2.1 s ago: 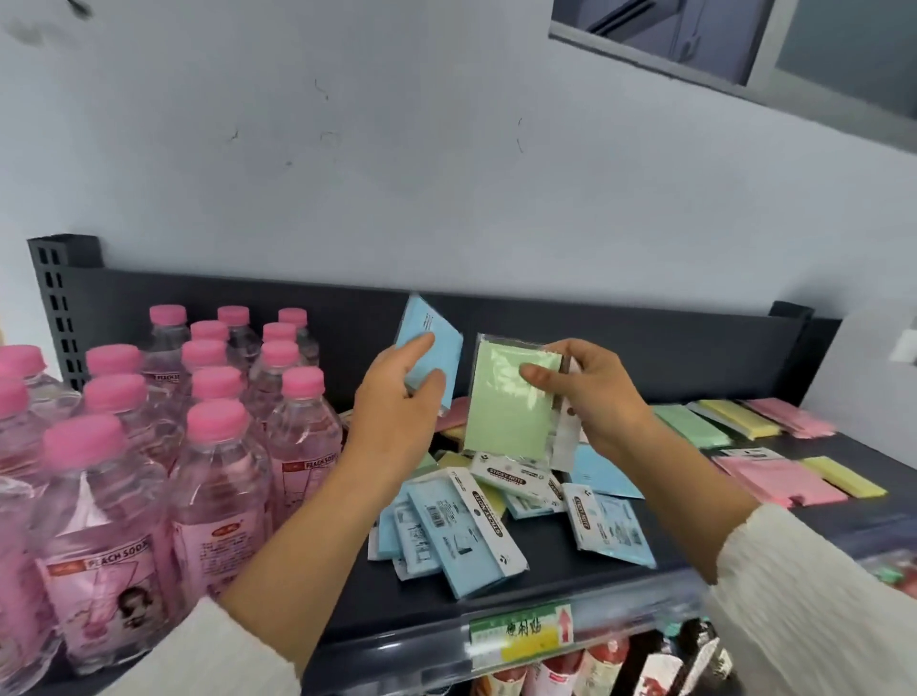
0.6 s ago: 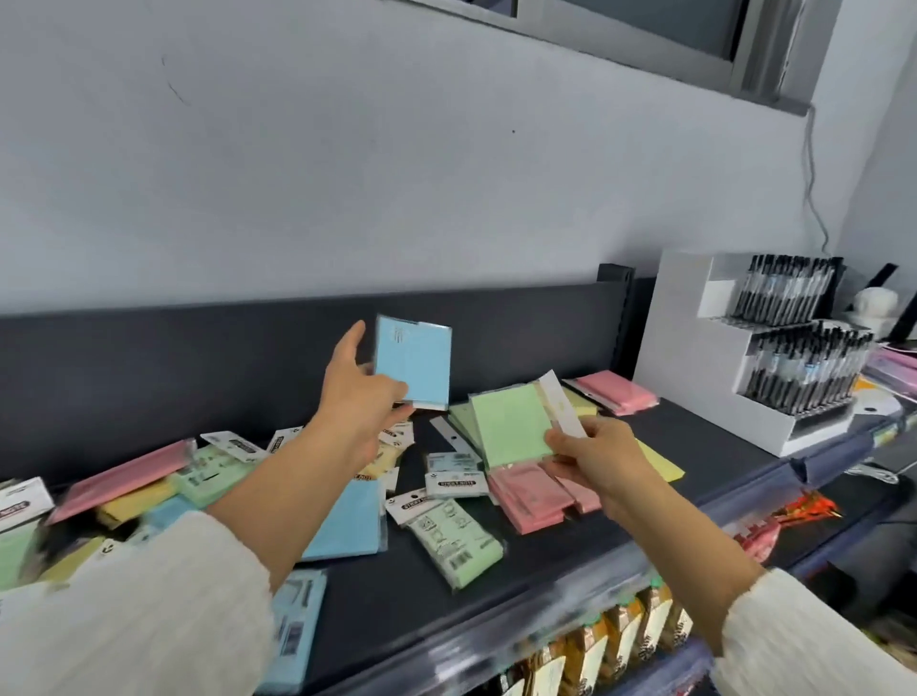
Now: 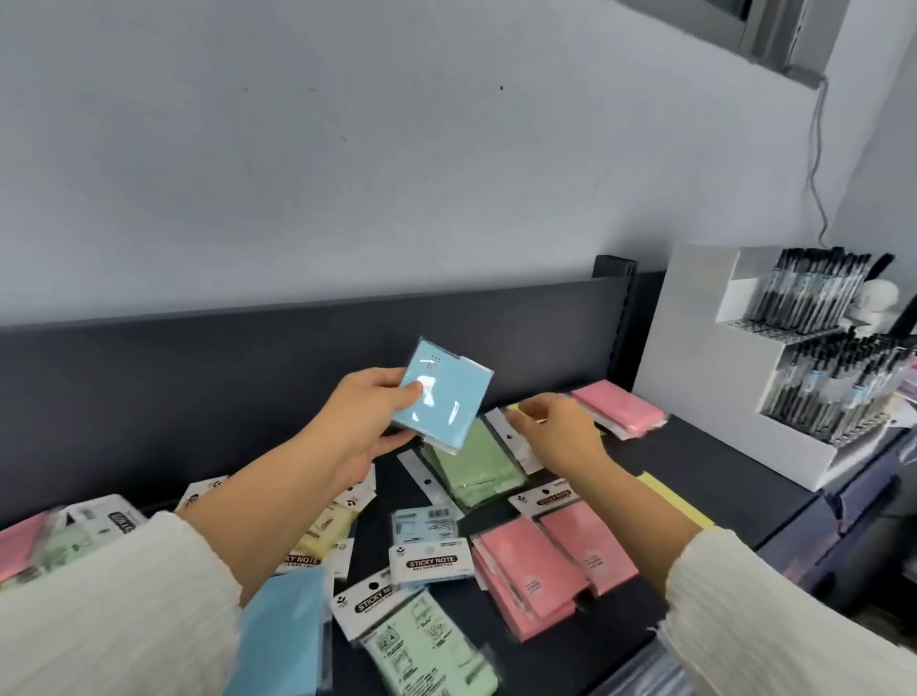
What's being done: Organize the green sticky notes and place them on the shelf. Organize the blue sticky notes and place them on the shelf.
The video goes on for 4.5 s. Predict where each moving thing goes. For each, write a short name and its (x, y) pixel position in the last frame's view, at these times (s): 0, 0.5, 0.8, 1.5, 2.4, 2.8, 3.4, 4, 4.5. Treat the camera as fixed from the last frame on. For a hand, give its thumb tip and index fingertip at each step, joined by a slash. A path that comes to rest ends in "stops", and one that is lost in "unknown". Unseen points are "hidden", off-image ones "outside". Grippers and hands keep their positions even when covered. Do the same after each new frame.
small blue sticky note pack: (443, 395) (628, 398) (675, 448) (667, 479) stops
large blue sticky note pack: outside outside outside outside outside outside hidden outside (176, 469)
large blue sticky note pack: (279, 631) (279, 631) (279, 631) (279, 631) (279, 631) (279, 631) (279, 631) (279, 631) (255, 637)
left hand: (419, 387)/(423, 376) (614, 405)/(589, 391) (694, 513)/(687, 469) (682, 514)/(643, 468) outside outside outside outside (165, 673)/(175, 585)
right hand: (512, 408)/(524, 418) (658, 391)/(646, 373) (711, 436)/(692, 422) (661, 466)/(639, 423) outside outside outside outside (241, 510)/(238, 490)

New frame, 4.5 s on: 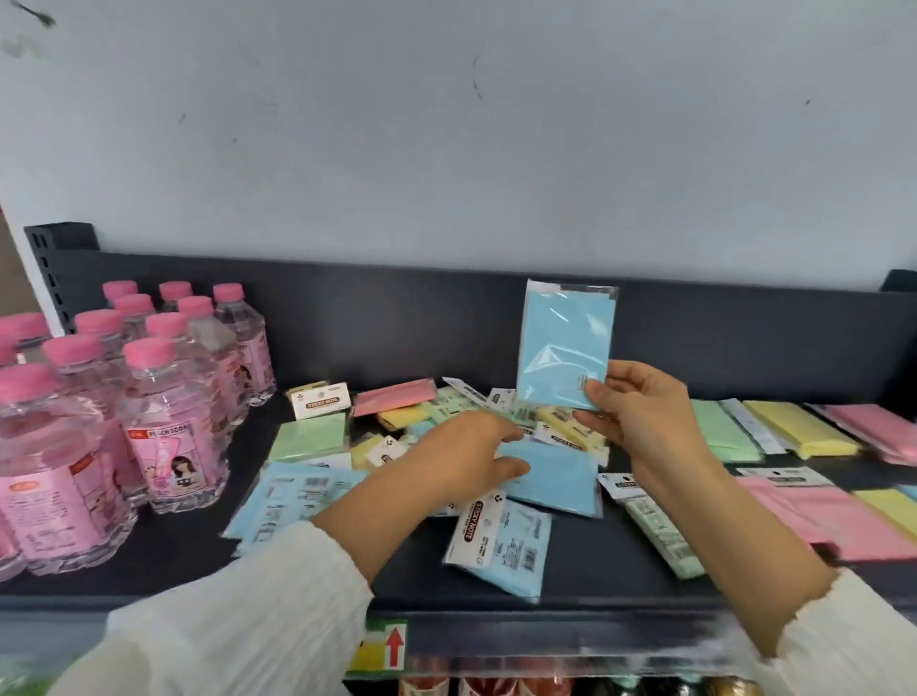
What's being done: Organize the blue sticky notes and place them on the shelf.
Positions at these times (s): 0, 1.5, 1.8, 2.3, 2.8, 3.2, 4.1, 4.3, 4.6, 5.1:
large blue sticky note pack: (565, 346) (805, 542) (889, 584) outside outside outside outside stops
large blue sticky note pack: (552, 476) (785, 515) (866, 556) outside outside outside outside hidden hidden hidden
left hand: (528, 459)/(522, 423) (790, 523)/(769, 493) (876, 572)/(863, 550) outside outside outside (779, 489)/(731, 442) (655, 512)/(613, 487) (433, 523)/(408, 494) (366, 468)/(367, 434)
right hand: (584, 382)/(586, 369) (834, 581)/(811, 559) outside/(904, 609) outside outside outside (821, 481)/(790, 452) (713, 496)/(679, 463) (526, 520)/(509, 476) (457, 445)/(449, 416)

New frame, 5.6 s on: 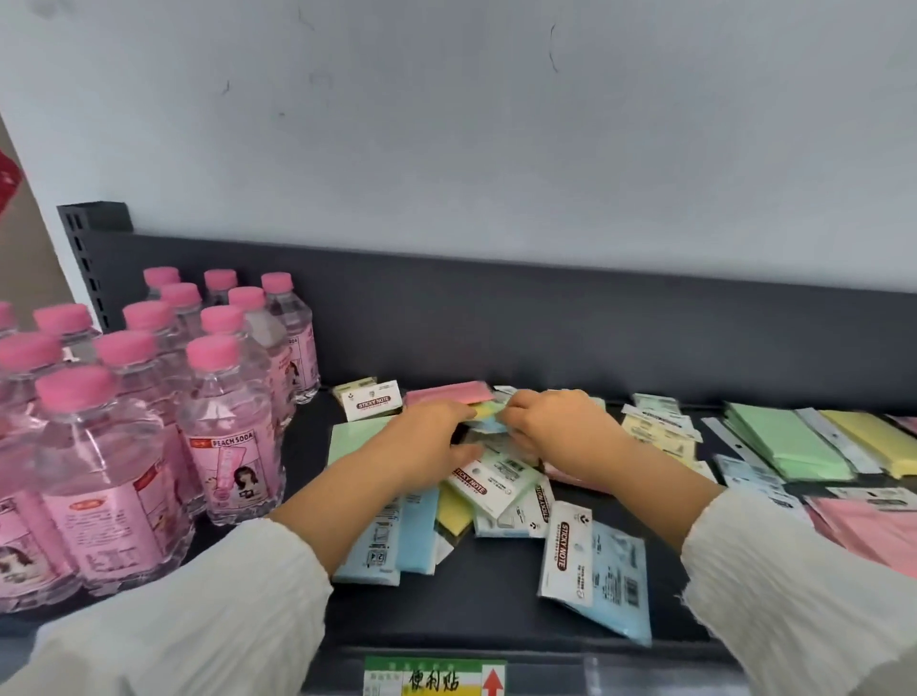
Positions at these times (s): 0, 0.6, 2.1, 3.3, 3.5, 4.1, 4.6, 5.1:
blue sticky note pack with folded header: (491, 422) (529, 405) (363, 446) (710, 461) (795, 477) outside (867, 370) outside
yellow sticky note pack: (484, 409) (471, 424) (465, 376) (862, 550) outside outside (906, 431) outside
left hand: (482, 447)/(482, 415) (417, 433)/(447, 439) (335, 417)/(338, 374) (768, 510)/(744, 478) (784, 520)/(801, 443) (901, 429)/(875, 348) (847, 388)/(819, 331) outside
right hand: (510, 428)/(501, 418) (559, 406)/(563, 412) (483, 378)/(474, 380) outside outside outside outside outside

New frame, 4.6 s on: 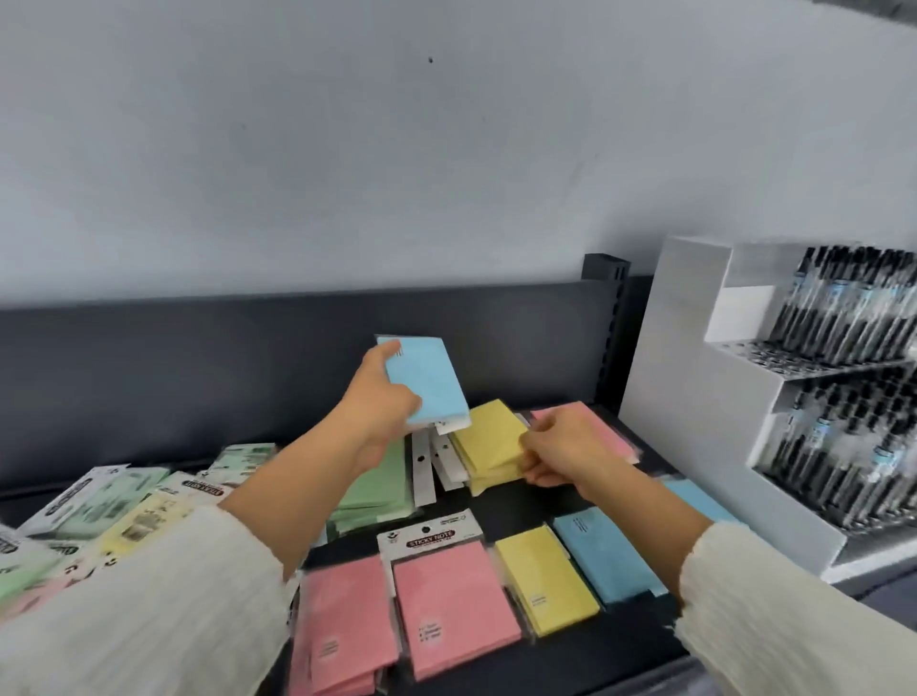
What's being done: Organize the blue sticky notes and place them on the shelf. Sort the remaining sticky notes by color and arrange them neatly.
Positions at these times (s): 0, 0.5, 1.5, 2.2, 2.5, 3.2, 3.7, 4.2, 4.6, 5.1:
blue sticky note pack with folded header: (426, 380) (552, 415) (681, 507) (678, 474) (737, 531) (675, 505) (703, 501) stops
left hand: (413, 403)/(397, 340) (547, 411)/(542, 374) (693, 512)/(654, 469) (641, 498)/(722, 496) (767, 488)/(774, 439) (637, 496)/(660, 482) (542, 529)/(546, 502) outside outside outside
right hand: (527, 441)/(521, 447) (652, 394)/(644, 373) (776, 482)/(728, 448) (787, 509)/(747, 480) (819, 491)/(800, 509) (764, 559)/(695, 527) (668, 539)/(621, 497) outside/(148, 634) outside outside

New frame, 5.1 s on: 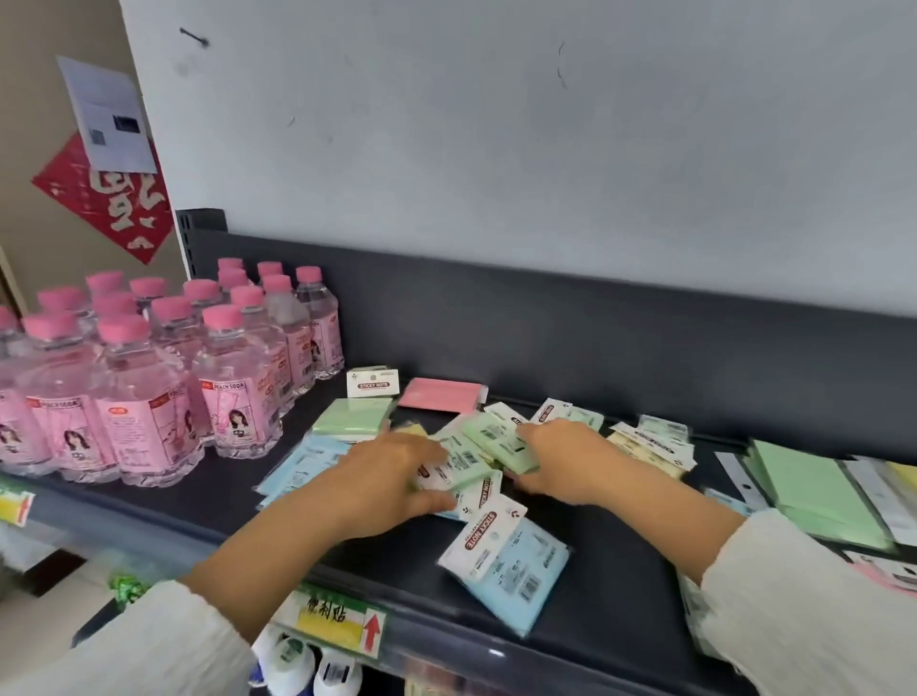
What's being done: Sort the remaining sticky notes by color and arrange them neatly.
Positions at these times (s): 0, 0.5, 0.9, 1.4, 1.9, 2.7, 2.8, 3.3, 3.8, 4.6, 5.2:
large green sticky note pack: (502, 439) (458, 371) (377, 329) (320, 278) (426, 357) (364, 308) (341, 291) (326, 296) (345, 312) (619, 393) outside
pink sticky note pack: (443, 395) (442, 395) (442, 394) (477, 334) (432, 364) (365, 342) (345, 329) (324, 336) (342, 351) (644, 457) outside
small square green sticky note pack: (456, 464) (456, 464) (456, 464) (456, 464) (456, 464) (456, 464) (456, 464) (453, 425) (490, 408) (836, 617) outside
left hand: (457, 500)/(451, 444) (429, 381)/(417, 318) (341, 323)/(317, 322) (268, 271)/(244, 255) (391, 331)/(415, 334) (352, 330)/(341, 304) (330, 318)/(318, 292) (312, 324)/(292, 303) (330, 340)/(309, 321) (637, 444)/(630, 416) outside
right hand: (510, 476)/(522, 446) (490, 337)/(474, 342) (447, 402)/(471, 369) (480, 341)/(478, 347) (472, 395)/(451, 352) (500, 467)/(523, 423) (449, 445)/(476, 401) (449, 427)/(445, 424) (508, 390)/(497, 389) outside/(870, 606) outside

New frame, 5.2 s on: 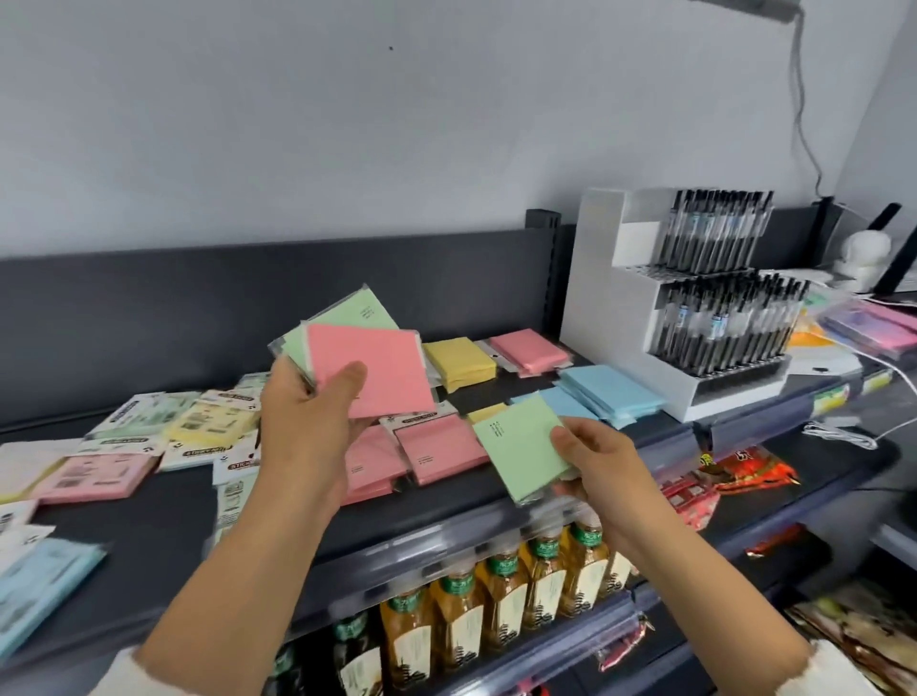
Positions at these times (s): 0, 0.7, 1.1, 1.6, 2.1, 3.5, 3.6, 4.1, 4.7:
large green sticky note pack: (338, 330) (144, 277) (131, 292) outside outside (32, 425) (21, 422) (91, 417) (285, 366)
pink sticky note pack: (368, 370) (186, 312) (182, 331) (3, 430) outside (95, 455) (85, 454) (143, 448) (333, 396)
small square green sticky note pack: (526, 446) (277, 408) (316, 438) (254, 420) (229, 495) stops
narrow green sticky note pack: (235, 504) (235, 504) (235, 504) (235, 504) (235, 504) (288, 486) (292, 456) (294, 471) (317, 492)
left hand: (359, 362)/(343, 333) (173, 305)/(141, 280) (167, 328)/(137, 308) outside outside (70, 465)/(37, 467) (61, 466)/(29, 471) (127, 454)/(99, 455) (301, 387)/(280, 372)
right hand: (554, 428)/(540, 421) (291, 399)/(267, 398) (283, 436)/(252, 446) (193, 411)/(158, 421) (173, 505)/(118, 492) (277, 447)/(233, 436) (291, 423)/(267, 415) (300, 483)/(323, 480) (360, 394)/(351, 370)

